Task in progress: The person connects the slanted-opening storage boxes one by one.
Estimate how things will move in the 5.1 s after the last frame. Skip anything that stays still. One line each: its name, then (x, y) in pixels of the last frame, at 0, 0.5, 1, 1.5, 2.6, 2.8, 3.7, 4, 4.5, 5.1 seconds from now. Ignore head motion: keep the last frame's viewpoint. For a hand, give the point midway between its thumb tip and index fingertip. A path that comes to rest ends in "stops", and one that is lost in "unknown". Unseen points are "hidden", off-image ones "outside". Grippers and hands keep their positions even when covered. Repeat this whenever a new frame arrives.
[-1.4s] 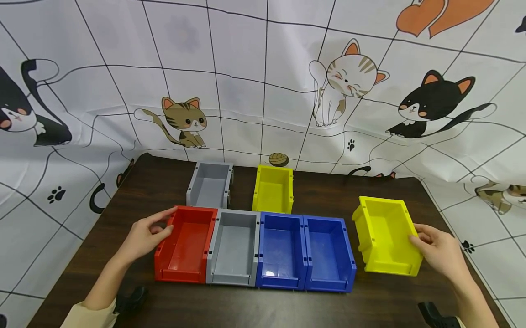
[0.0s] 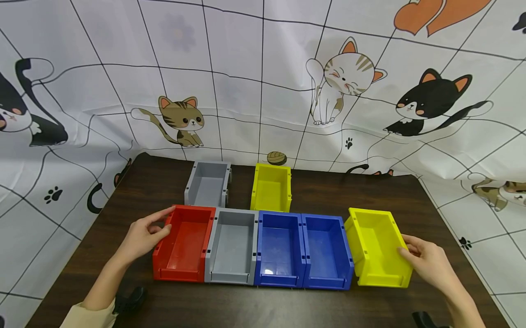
yellow storage box: (379, 248) (379, 248) (378, 248) (376, 247) (366, 251) stops
right hand: (393, 241) (393, 237) (353, 223) (344, 225) (333, 222) (326, 202) (289, 173) (286, 176) stops

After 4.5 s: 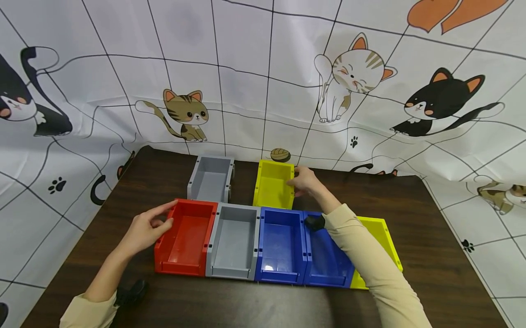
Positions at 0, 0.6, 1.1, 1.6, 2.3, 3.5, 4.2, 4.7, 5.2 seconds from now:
yellow storage box: (275, 186) (275, 186) (287, 183) (323, 178) (379, 193) hidden (415, 244) stops
left hand: (173, 212) (173, 212) (173, 212) (174, 212) (173, 210) (163, 204) stops
right hand: (286, 177) (288, 177) (301, 172) (340, 167) (396, 180) unknown

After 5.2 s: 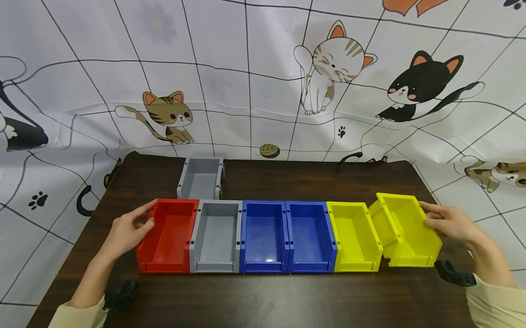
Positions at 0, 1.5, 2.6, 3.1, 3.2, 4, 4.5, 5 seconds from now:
yellow storage box: (406, 230) (402, 230) (399, 232) (393, 234) stops
right hand: (416, 211) (372, 206) (367, 211) (362, 215) (363, 215) (343, 188) (311, 165) (279, 153)

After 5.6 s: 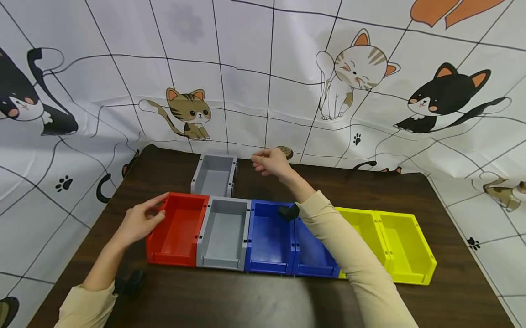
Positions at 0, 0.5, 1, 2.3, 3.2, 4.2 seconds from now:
gray storage box: (215, 177) (214, 177) (215, 177) (252, 162) (310, 172) (388, 188)
right hand: (249, 157) (232, 162) (229, 168) (266, 145) (325, 157) (407, 173)

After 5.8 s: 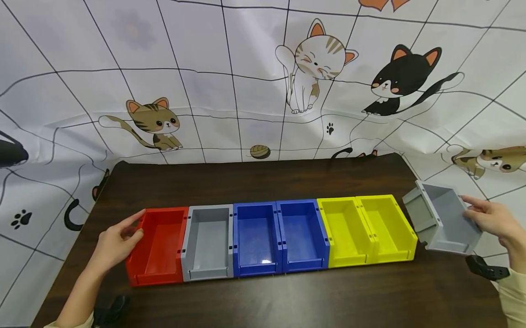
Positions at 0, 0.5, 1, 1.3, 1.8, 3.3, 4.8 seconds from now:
gray storage box: (443, 218) (428, 219) (420, 222) (425, 221) (425, 217) (423, 214) (421, 213)
left hand: (141, 220) (132, 220) stops
right hand: (454, 202) (440, 205) (429, 206) (434, 206) (436, 202) (434, 200) (430, 194)

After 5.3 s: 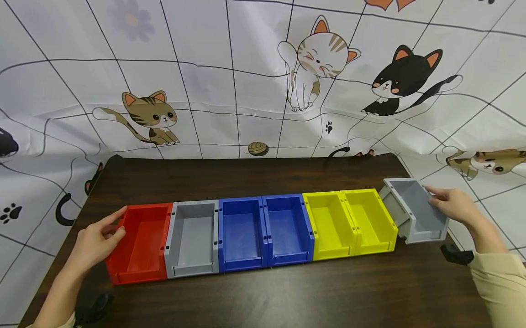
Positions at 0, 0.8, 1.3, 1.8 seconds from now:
gray storage box: (415, 210) (413, 211) (411, 215) (407, 218)
right hand: (423, 190) (385, 187) (384, 190) (379, 195)

